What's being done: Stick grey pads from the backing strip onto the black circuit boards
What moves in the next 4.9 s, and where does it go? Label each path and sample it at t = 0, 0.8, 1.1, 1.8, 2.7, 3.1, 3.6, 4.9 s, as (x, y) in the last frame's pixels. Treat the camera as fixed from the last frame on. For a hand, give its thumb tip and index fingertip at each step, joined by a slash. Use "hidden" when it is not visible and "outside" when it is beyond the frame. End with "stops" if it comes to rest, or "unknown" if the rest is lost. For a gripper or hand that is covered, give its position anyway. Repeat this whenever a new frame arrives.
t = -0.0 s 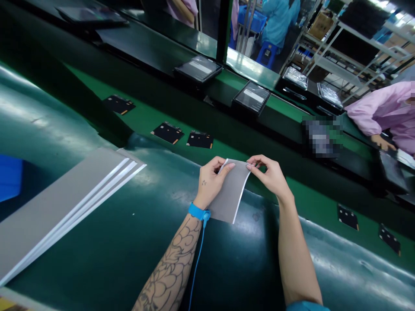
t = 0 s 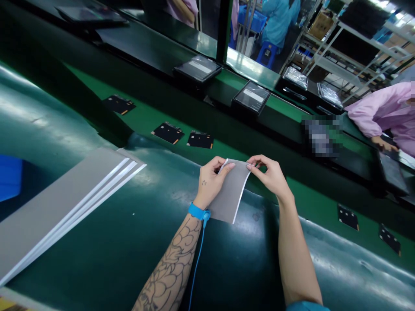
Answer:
grey pad backing strip: (230, 190) (230, 190) (230, 190) (230, 196) (229, 194) (224, 190) (218, 187) (211, 183)
left hand: (233, 164)/(229, 168) (234, 164)/(230, 168) (234, 164)/(230, 168) (237, 167)/(235, 171) (237, 167)/(235, 171) (229, 162)/(229, 165) (224, 159)/(222, 163) (210, 155)/(208, 157)
right hand: (247, 165)/(247, 165) (248, 165)/(248, 166) (249, 165)/(249, 167) (250, 156)/(251, 159) (232, 148)/(234, 149) (243, 147)/(245, 150) (235, 158)/(238, 161) (242, 157)/(243, 160)

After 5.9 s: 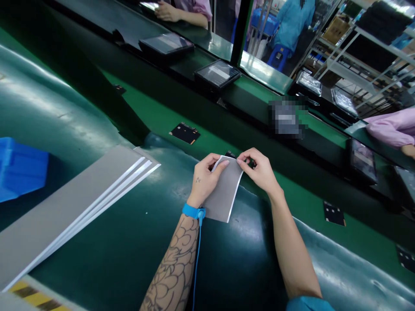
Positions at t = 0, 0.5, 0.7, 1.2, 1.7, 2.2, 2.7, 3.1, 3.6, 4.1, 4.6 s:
grey pad backing strip: (224, 189) (224, 189) (222, 186) (219, 183) (220, 182) (220, 183) (221, 185) (225, 189) stops
left hand: (228, 161)/(226, 163) (228, 161)/(225, 163) (223, 158)/(220, 161) (218, 155)/(215, 158) (219, 156)/(216, 157) (220, 157)/(217, 158) (221, 158)/(218, 159) (228, 161)/(225, 163) stops
right hand: (239, 161)/(239, 162) (245, 156)/(246, 160) (250, 163)/(253, 156) (246, 175)/(246, 158) (256, 160)/(256, 164) (259, 163)/(260, 168) (263, 164)/(267, 163) (246, 158)/(245, 160) (241, 161)/(241, 164) (262, 157)/(261, 162) (273, 178)/(273, 181)

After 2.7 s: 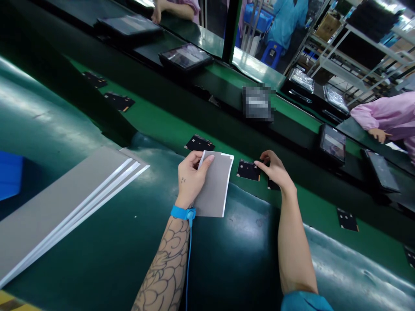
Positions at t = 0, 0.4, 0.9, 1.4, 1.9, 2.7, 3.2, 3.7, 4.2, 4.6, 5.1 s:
grey pad backing strip: (214, 184) (218, 188) (219, 190) (221, 189) (219, 189) (220, 189) (219, 191) (220, 193) (219, 188) stops
left hand: (213, 156)/(210, 158) (221, 160)/(218, 162) (224, 161)/(221, 164) (223, 161)/(220, 164) (223, 162)/(220, 164) (224, 162)/(222, 165) (226, 162)/(223, 165) (228, 163)/(225, 167) (221, 160)/(218, 164) (217, 157)/(214, 160) (220, 159)/(216, 162)
right hand: (256, 161)/(260, 160) (239, 156)/(237, 158) (233, 160)/(234, 162) (255, 155)/(254, 159) (267, 175)/(267, 178) (265, 170)/(265, 168) (235, 162)/(233, 163) (235, 161)/(235, 164) (253, 156)/(252, 159) (252, 164)/(252, 167) (257, 165)/(261, 164)

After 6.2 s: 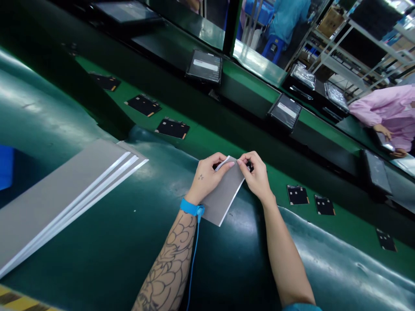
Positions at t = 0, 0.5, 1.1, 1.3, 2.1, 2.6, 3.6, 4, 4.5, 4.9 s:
right hand: (239, 161)/(239, 164) (265, 159)/(264, 162) (265, 172)/(266, 176) (265, 173)/(268, 176) (275, 180)/(272, 180) (278, 181)/(275, 183) (287, 186)/(284, 187) (288, 187)/(289, 188) (280, 177)/(278, 175) (242, 164)/(240, 163)

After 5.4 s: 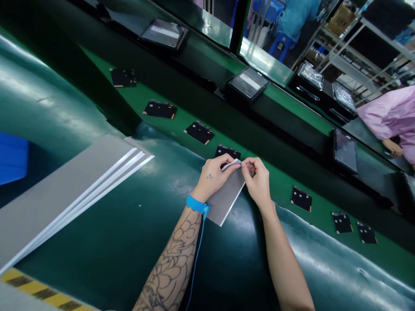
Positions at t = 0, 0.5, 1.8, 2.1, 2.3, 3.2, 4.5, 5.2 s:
grey pad backing strip: (225, 192) (217, 183) (216, 185) (216, 186) (216, 187) (219, 186) (227, 192) (228, 195)
left hand: (239, 165)/(235, 169) (223, 155)/(219, 159) (227, 158)/(225, 159) (227, 158)/(226, 161) (227, 159)/(226, 161) (228, 159)/(224, 164) (242, 166)/(237, 168) (244, 168)/(240, 172)
right hand: (243, 164)/(243, 166) (244, 151)/(245, 154) (231, 155)/(229, 155) (229, 157)/(228, 156) (230, 157)/(229, 157) (260, 165)/(261, 167) (251, 165)/(250, 164) (245, 166)/(245, 166)

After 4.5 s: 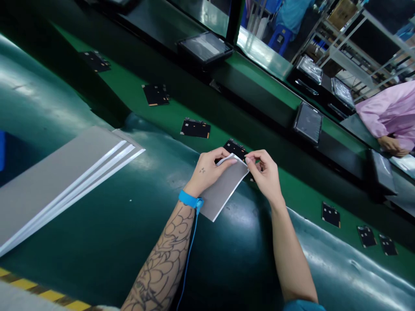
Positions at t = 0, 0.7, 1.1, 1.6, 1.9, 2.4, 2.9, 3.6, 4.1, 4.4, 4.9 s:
grey pad backing strip: (221, 187) (222, 190) (224, 189) (222, 190) (222, 190) (223, 189) (224, 189) (227, 184) (229, 184) (232, 185) (231, 188)
left hand: (237, 160)/(232, 163) (239, 162)/(235, 167) (239, 162)/(234, 166) (239, 162)/(234, 167) (239, 163)/(234, 167) (238, 162)/(234, 166) (239, 162)/(235, 165) (238, 158)/(233, 161) (242, 162)/(240, 157) (240, 161)/(240, 154) (243, 161)/(241, 160)
right hand: (246, 159)/(245, 159) (240, 160)/(240, 161) (251, 154)/(251, 157) (239, 160)/(239, 161) (241, 159)/(240, 162) (270, 160)/(270, 161) (267, 164)/(267, 166) (245, 167)/(246, 160) (247, 164)/(248, 160) (248, 163)/(248, 160) (251, 167)/(252, 164)

